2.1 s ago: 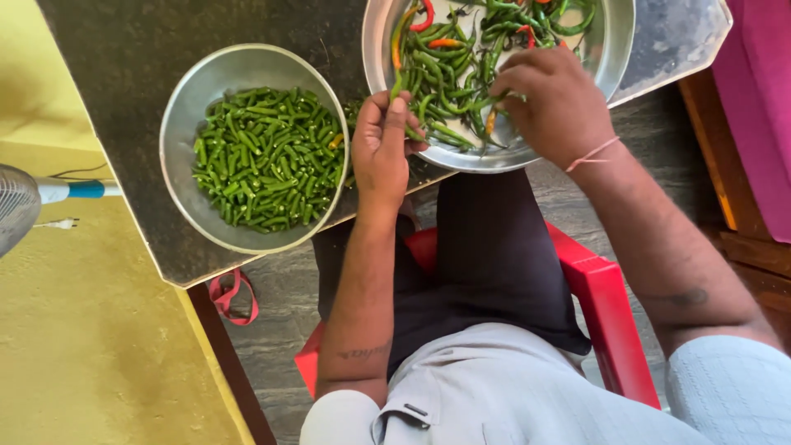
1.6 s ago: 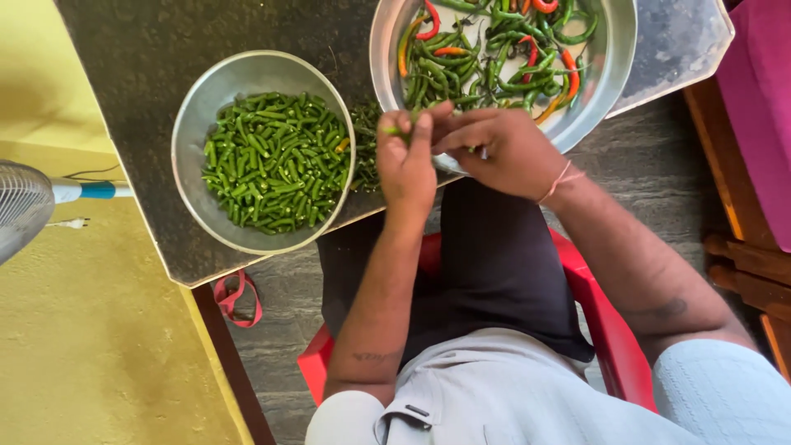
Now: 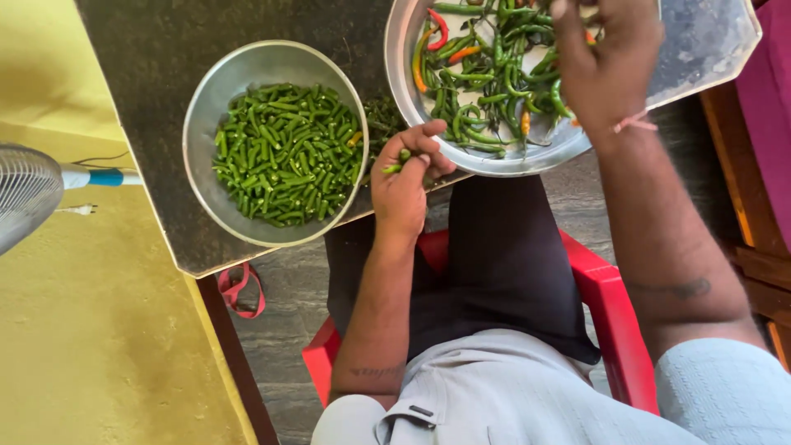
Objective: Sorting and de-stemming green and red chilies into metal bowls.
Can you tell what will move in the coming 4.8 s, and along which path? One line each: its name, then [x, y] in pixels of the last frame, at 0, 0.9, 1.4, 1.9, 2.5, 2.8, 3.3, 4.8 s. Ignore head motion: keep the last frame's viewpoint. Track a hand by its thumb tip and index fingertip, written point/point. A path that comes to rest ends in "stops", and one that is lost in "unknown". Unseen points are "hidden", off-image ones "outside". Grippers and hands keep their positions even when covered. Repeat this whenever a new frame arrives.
wide metal basin of green and red chilies: [523, 62] [523, 62] [533, 58] [517, 22] [464, 54] stops
handful of green chilies: [403, 163] [399, 129] [391, 144] [316, 187] [323, 187] [331, 185] [353, 169] [298, 172]
long green chili: hidden [495, 45] [404, 109] [325, 159] [327, 167] [332, 169] [346, 143] hidden
left hand: [423, 149]/[429, 138] [425, 104]/[426, 97] [418, 117]/[419, 109] [329, 160]/[328, 157] [342, 166]/[339, 160] [349, 169]/[350, 162] [354, 149]/[366, 156] [306, 164]/[301, 148]

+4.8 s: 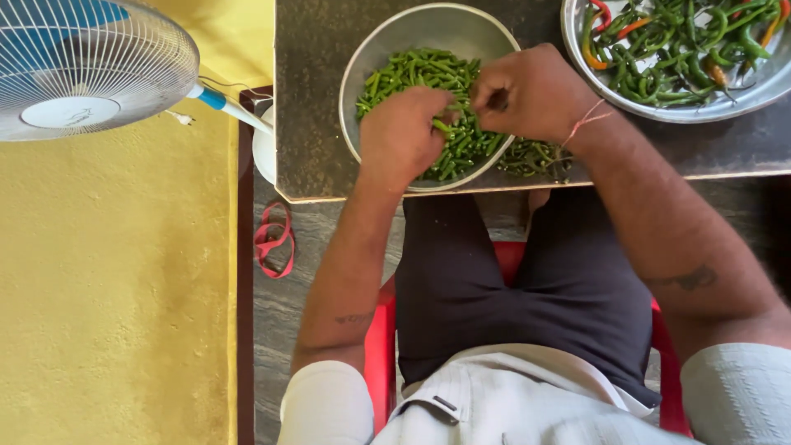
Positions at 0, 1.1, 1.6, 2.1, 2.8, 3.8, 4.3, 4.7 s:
handful of green chilies: [442, 124] [438, 119] [438, 120] [434, 109] [427, 116] [486, 141] [445, 124] [452, 123]
left hand: [453, 118]/[455, 102] [457, 114]/[452, 106] [450, 112]/[443, 109] [431, 97]/[437, 113] [434, 100]/[444, 79] [505, 125]/[502, 108] [465, 110]/[475, 94] [475, 126]/[469, 110]
right hand: [482, 111]/[481, 100] [467, 108]/[469, 100] [465, 108]/[467, 99] [458, 95]/[458, 88] [464, 135]/[464, 115] [519, 111]/[539, 111] [560, 89]/[581, 87] [528, 100]/[534, 77]

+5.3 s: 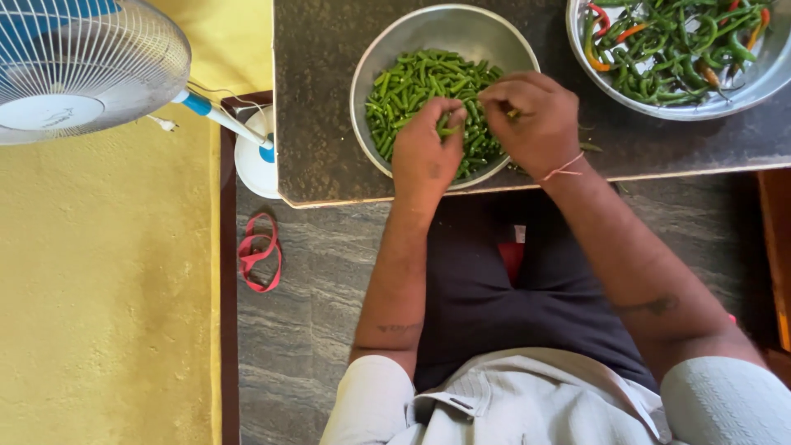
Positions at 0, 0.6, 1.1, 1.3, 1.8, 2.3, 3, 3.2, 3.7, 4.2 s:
handful of green chilies: [446, 127] [447, 134] [444, 136] [444, 130] [410, 126] [419, 132] [456, 144] [463, 145] hidden hidden
left hand: [464, 120]/[459, 108] [466, 129]/[464, 121] [467, 120]/[466, 108] [472, 121]/[468, 98] [417, 115]/[402, 69] [425, 113]/[407, 102] [484, 128]/[483, 111] [485, 122]/[491, 117] [489, 153]/[490, 145] [450, 125]/[458, 101]
right hand: [488, 103]/[486, 97] [472, 127]/[471, 117] [491, 100]/[489, 92] [488, 102]/[469, 103] [465, 110]/[468, 73] [460, 139]/[460, 124] [492, 117]/[497, 106] [497, 110]/[502, 106] [512, 148]/[505, 137] [557, 116]/[551, 106]

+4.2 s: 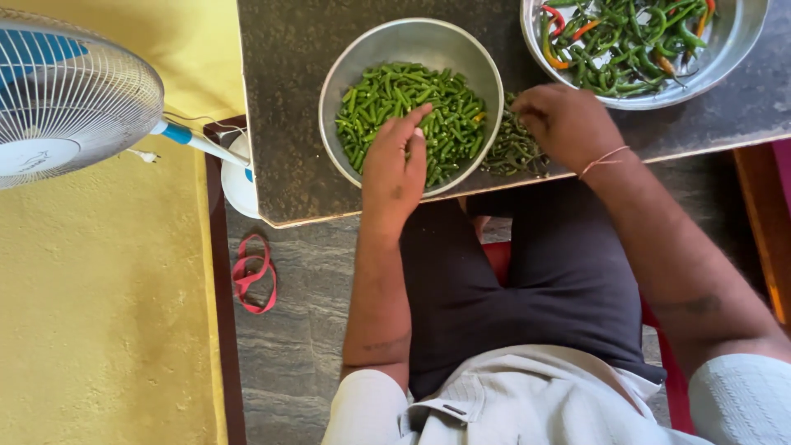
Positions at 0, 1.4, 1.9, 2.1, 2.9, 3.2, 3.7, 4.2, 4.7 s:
handful of green chilies: hidden [410, 143] [392, 150] [388, 152] [428, 152] [445, 138] [453, 141] [422, 135] [439, 142]
left hand: [423, 132]/[429, 108] [419, 124]/[428, 108] [373, 129]/[386, 92] [369, 132]/[378, 85] [435, 139]/[429, 111] [454, 139]/[450, 117] [475, 146]/[460, 135] [440, 131]/[430, 122] [463, 141]/[448, 123]
right hand: [528, 116]/[522, 106] [454, 116]/[439, 118] [473, 73]/[439, 72] [436, 116]/[434, 97] [459, 138]/[458, 123] [478, 135]/[480, 124] [484, 141]/[491, 136] [516, 120]/[525, 115] [463, 152]/[466, 132]

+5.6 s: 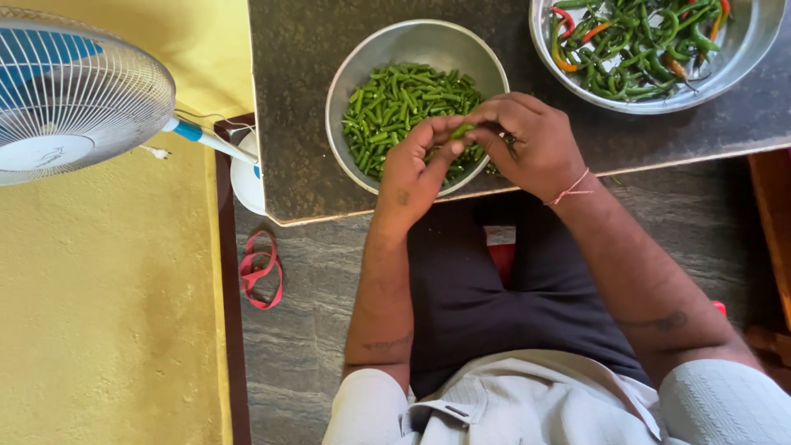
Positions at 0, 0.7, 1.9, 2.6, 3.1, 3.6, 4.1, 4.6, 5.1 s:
handful of green chilies: [452, 138] hidden [409, 158] [457, 129] [467, 132] [455, 140] [444, 147] [410, 137] [409, 136]
left hand: [460, 144]/[463, 125] [437, 154]/[433, 151] [385, 140]/[366, 137] [454, 135]/[451, 119] [467, 139]/[458, 125] [425, 135]/[432, 106] [451, 154]/[445, 144] [430, 133]/[422, 120] [350, 122]/[401, 95]
right hand: [473, 137]/[470, 120] [463, 158]/[450, 144] [438, 171]/[435, 150] [478, 136]/[468, 118] [485, 128]/[486, 119] [521, 123]/[523, 101] [458, 148]/[455, 140] [481, 120]/[479, 112] [441, 150]/[435, 94]

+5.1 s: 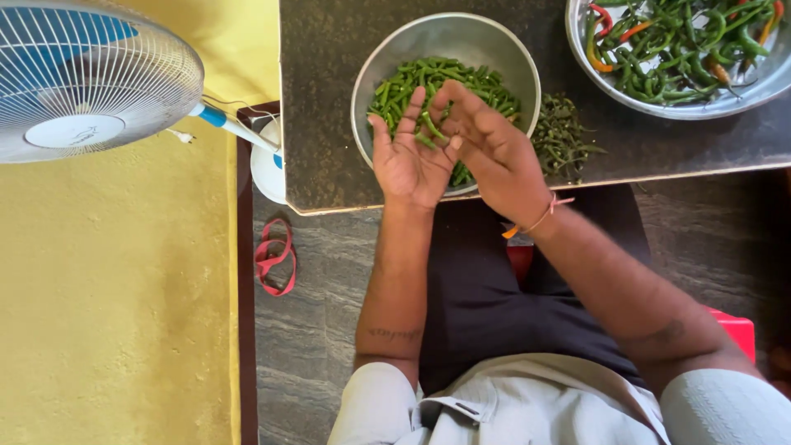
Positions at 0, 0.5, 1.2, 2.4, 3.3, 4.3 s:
wide metal basin of green and red chilies: [685, 41] [685, 41] [719, 29] [728, 52] [697, 57] [697, 57]
small green chili: hidden hidden hidden [654, 52] [665, 46] [536, 176]
left hand: [369, 115]/[422, 90] [362, 117]/[388, 122] [628, 142]/[632, 117] [641, 64]/[671, 20] [660, 65]/[665, 26] [534, 182]/[536, 174]
right hand: [460, 146]/[457, 89] [503, 175]/[501, 152] [651, 146]/[654, 118] [622, 170]/[612, 156] [647, 159]/[642, 141] [570, 190]/[553, 182]

